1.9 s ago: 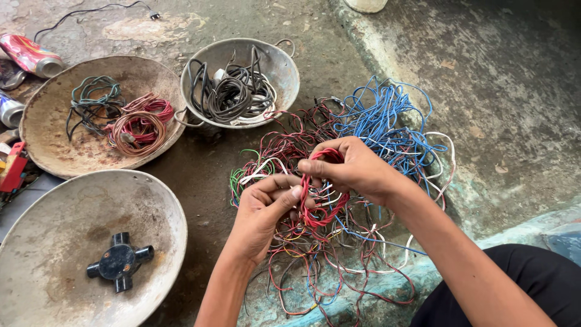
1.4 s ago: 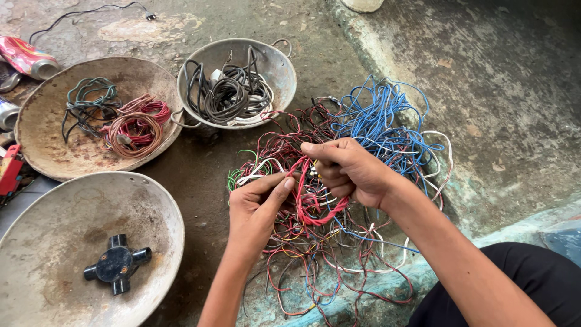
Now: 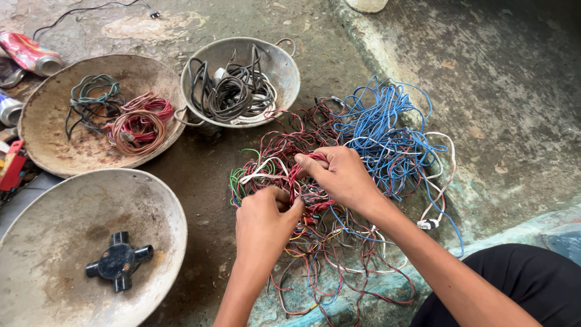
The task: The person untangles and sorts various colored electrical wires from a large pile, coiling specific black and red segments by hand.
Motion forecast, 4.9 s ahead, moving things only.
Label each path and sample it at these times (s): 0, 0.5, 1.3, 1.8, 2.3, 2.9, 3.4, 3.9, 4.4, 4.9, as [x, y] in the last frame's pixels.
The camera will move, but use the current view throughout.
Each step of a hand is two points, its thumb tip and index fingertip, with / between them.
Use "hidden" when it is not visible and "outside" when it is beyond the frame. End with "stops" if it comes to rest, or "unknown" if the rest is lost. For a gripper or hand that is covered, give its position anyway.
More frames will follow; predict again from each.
coil of twisted red wire: [310, 180] [315, 178] [320, 169] [320, 168] [313, 168] [322, 166] [319, 165] [314, 172] [310, 170] [306, 172]
left hand: [299, 199]/[287, 203] [297, 197]/[290, 200] [289, 184]/[291, 170] [300, 182]/[308, 174] [287, 180]/[286, 162] [306, 188]/[297, 171] [280, 178]/[291, 168] [275, 181]/[285, 185] [276, 178]/[270, 172] [283, 180]/[275, 164]
right hand: [300, 160]/[306, 174] [308, 156]/[320, 172] [320, 137]/[311, 155] [316, 136]/[307, 155] [312, 139]/[306, 157] [315, 136]/[309, 155] [323, 130]/[313, 146] [303, 156]/[328, 158] [304, 146]/[292, 161] [304, 144]/[296, 163]

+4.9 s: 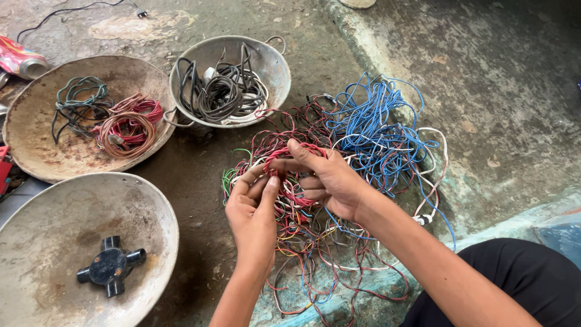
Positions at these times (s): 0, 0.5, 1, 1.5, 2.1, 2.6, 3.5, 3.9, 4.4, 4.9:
coil of twisted red wire: [296, 171] [299, 171] [296, 169] [280, 172] [144, 158] [131, 118] stops
tangle of multicolored wires: [300, 192] [300, 192] [300, 192] [300, 192] [282, 196] [286, 184] [287, 179] [281, 179] [289, 182] [290, 179]
left hand: [274, 179]/[267, 163] [272, 187]/[279, 168] [275, 183]/[276, 176] [282, 210]/[270, 209] [294, 251]/[280, 242] [288, 235]/[279, 226] [292, 218]/[297, 194] [295, 202]/[291, 195] [267, 173]/[266, 175] [259, 171]/[277, 164]
right hand: [294, 142]/[287, 162] [297, 141]/[312, 158] [302, 147]/[299, 156] [296, 169]/[299, 163] [147, 129]/[164, 142] [272, 158]/[279, 149] [333, 197]/[335, 195] [310, 190]/[320, 180] [341, 186]/[330, 153] [314, 177]/[330, 166]

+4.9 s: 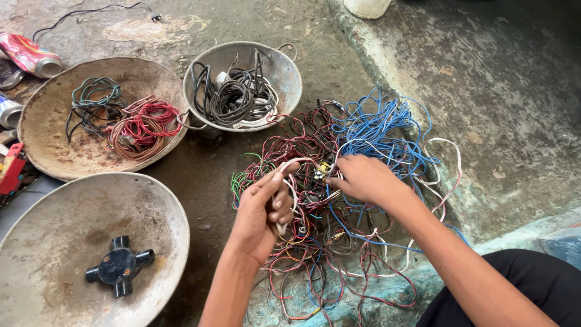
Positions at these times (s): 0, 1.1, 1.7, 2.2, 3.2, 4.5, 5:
bundle of blue wire: [381, 133] [382, 138] [329, 136] [319, 179] [367, 171] [346, 122] [380, 119]
tangle of multicolored wires: [309, 184] [304, 186] [322, 215] stops
left hand: [278, 175]/[295, 168] [335, 277]/[328, 242] [308, 199]/[272, 148] [302, 187]/[271, 174] [283, 181]/[263, 179] [315, 194]/[283, 144] [304, 214]/[297, 202]
right hand: [327, 183]/[343, 172] [369, 149]/[381, 142] [349, 170]/[338, 146] [351, 218]/[327, 178] [396, 164]/[379, 121] [353, 130]/[355, 138] [361, 140]/[368, 120]

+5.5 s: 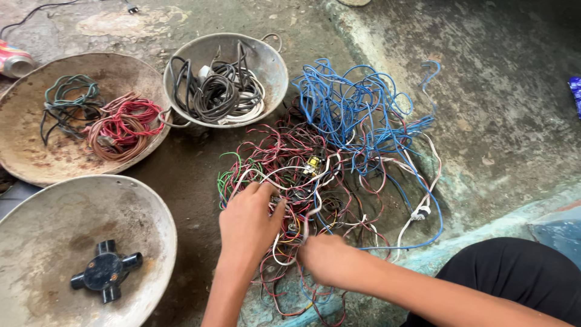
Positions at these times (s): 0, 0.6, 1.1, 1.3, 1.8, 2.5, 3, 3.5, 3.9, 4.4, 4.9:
tangle of multicolored wires: [292, 188] [294, 185] [292, 190] [303, 194] [304, 186] [297, 187] [306, 182] stops
thick red cable: hidden hidden hidden hidden hidden hidden [316, 196] [298, 162] [375, 129] [365, 150] [357, 125]
left hand: [284, 203]/[273, 197] [261, 218]/[274, 197] [285, 197]/[285, 183] [281, 191]/[281, 176] [279, 182]/[286, 165] [301, 244]/[301, 247] [318, 203]/[310, 195] [282, 177]/[284, 168] [318, 198]/[311, 213] [240, 182]/[248, 194] [231, 179]/[242, 181]
right hand: [318, 269]/[312, 262] [328, 245]/[318, 236] [330, 232]/[332, 225] [279, 281]/[289, 270] [301, 261]/[299, 255] [337, 155]/[332, 143] [332, 162]/[324, 148] [322, 138]/[334, 173] [467, 29]/[460, 51] [442, 52]/[441, 87] [520, 43]/[510, 44]

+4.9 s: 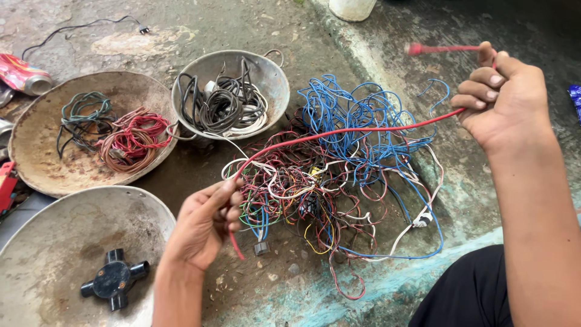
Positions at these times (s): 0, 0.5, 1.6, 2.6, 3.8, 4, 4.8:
thick red cable: [345, 131] [340, 158] [318, 177] [345, 189] [302, 210] [305, 207] [297, 204]
left hand: [228, 185]/[238, 186] [231, 180]/[243, 179] [292, 187]/[294, 185] [290, 210]/[281, 214] [278, 185]/[260, 165] [286, 184]/[277, 163] [266, 179]/[284, 177]
right hand: [495, 51]/[485, 52] [399, 85]/[413, 101] [336, 139]/[370, 154] [334, 117]/[311, 110] [294, 186]/[327, 201] [299, 176]/[332, 193] [294, 168]/[295, 190]

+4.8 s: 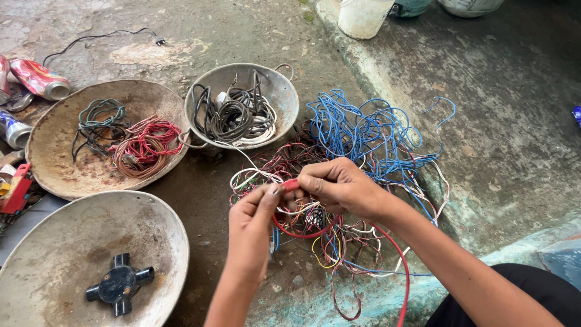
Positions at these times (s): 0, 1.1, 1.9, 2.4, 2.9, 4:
thick red cable: [306, 213] [310, 214] [311, 198] [314, 215] [299, 209] [330, 161]
left hand: [276, 187]/[293, 186] [270, 185]/[282, 190] [287, 202]/[281, 184] [288, 210]/[288, 175] [268, 187]/[285, 189] [272, 204]/[263, 228]
right hand: [304, 178]/[304, 199] [296, 194]/[288, 177] [302, 177]/[299, 167] [299, 179]/[296, 200] [300, 198]/[298, 192] [353, 117]/[359, 149]

